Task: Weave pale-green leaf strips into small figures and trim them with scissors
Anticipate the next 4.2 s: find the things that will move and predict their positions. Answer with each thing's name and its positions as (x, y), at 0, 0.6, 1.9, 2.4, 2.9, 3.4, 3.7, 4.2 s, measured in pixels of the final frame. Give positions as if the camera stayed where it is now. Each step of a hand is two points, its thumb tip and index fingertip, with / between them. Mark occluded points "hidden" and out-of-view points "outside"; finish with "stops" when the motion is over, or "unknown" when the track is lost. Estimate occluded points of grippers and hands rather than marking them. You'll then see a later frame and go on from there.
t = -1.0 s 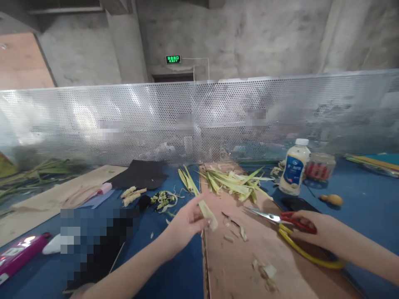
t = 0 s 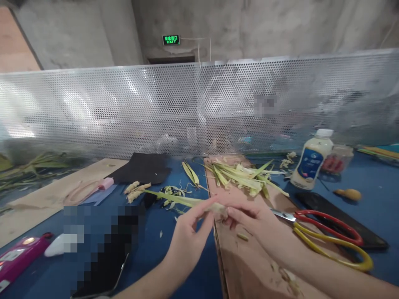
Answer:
pale-green leaf strip: (188, 202) (198, 258) (236, 263) (237, 267) (237, 268) (241, 269) (241, 270) (237, 269)
left hand: (215, 213)/(218, 198) (229, 209)/(233, 193) (234, 227)/(234, 247) (232, 227)/(233, 239) (234, 227)/(233, 238) (235, 230)/(233, 233) stops
right hand: (227, 209)/(222, 217) (234, 201)/(228, 206) (237, 235)/(233, 242) (236, 230)/(231, 233) (238, 232)/(233, 235) (239, 235)/(233, 237) stops

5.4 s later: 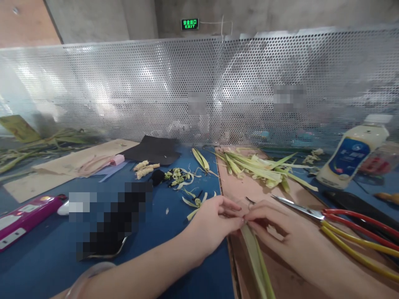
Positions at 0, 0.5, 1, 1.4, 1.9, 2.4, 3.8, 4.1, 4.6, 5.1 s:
left hand: (247, 221)/(240, 211) (247, 224)/(239, 209) (249, 217)/(244, 217) (250, 221)/(244, 219) (249, 219)/(244, 216) (250, 219)/(245, 218) (248, 213)/(245, 218) (246, 209)/(246, 220) (248, 213)/(247, 219) (248, 216)/(243, 220)

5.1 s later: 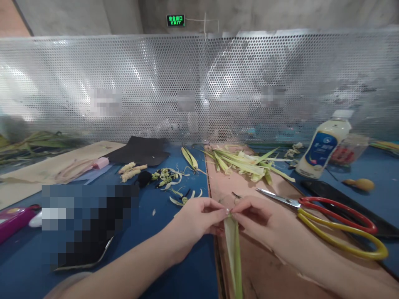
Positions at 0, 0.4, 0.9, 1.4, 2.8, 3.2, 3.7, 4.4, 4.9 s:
pale-green leaf strip: (233, 249) (232, 249) (236, 248) (234, 247) (239, 243) (239, 241) (238, 240) (236, 233) (240, 235)

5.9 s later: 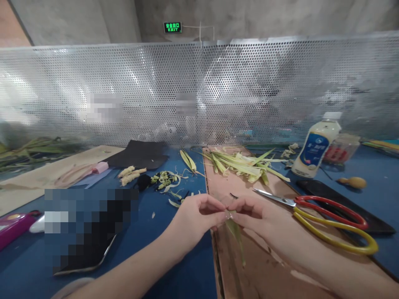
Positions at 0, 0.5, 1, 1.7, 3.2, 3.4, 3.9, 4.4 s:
pale-green leaf strip: (235, 229) (232, 226) (231, 223) (232, 221) (230, 222) (232, 223) (233, 226) (228, 220)
left hand: (233, 215)/(226, 212) (233, 214)/(226, 211) (231, 215)/(226, 211) (232, 217)/(226, 210) (237, 246)/(238, 217) (238, 247)/(240, 218) (241, 251)/(241, 222) (232, 235)/(234, 219)
right hand: (229, 212)/(230, 216) (228, 210)/(229, 217) (227, 213)/(230, 218) (229, 212)/(231, 216) (233, 225)/(222, 191) (234, 228)/(221, 194) (233, 236)/(217, 198) (233, 222)/(219, 205)

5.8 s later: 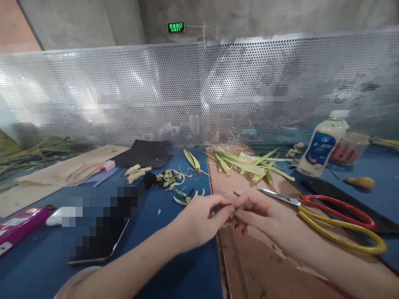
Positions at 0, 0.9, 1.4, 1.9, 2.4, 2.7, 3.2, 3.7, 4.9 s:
pale-green leaf strip: (231, 213) (231, 209) (234, 227) (237, 229) (239, 228) (244, 228) (250, 233) (249, 231) (246, 228)
left hand: (232, 211)/(235, 214) (232, 213)/(232, 211) (240, 249)/(241, 230) (246, 252)/(245, 226) (246, 251)/(248, 223) (254, 259)/(253, 224) (258, 269)/(258, 228) (262, 267)/(257, 228) (254, 256)/(260, 226)
right hand: (235, 210)/(233, 211) (234, 207)/(232, 205) (238, 237)/(223, 209) (238, 229)/(223, 206) (238, 227)/(235, 229) (239, 223)/(233, 227) (241, 225)/(242, 230) (244, 224)/(251, 235) (243, 222)/(245, 229)

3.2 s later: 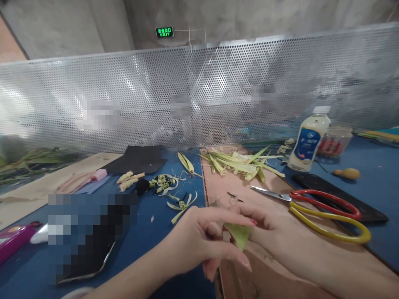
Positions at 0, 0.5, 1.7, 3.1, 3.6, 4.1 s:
pale-green leaf strip: (239, 234) (239, 233) (236, 230) (236, 227) (232, 219) (228, 210)
left hand: (248, 270)/(248, 229) (251, 269)/(247, 228) (244, 258)/(249, 226) (244, 251)/(251, 225) (238, 238)/(242, 215) (229, 221)/(231, 200)
right hand: (229, 227)/(231, 232) (234, 226)/(241, 237) (233, 223)/(235, 231) (236, 218)/(241, 231) (238, 213)/(234, 222) (245, 210)/(246, 227)

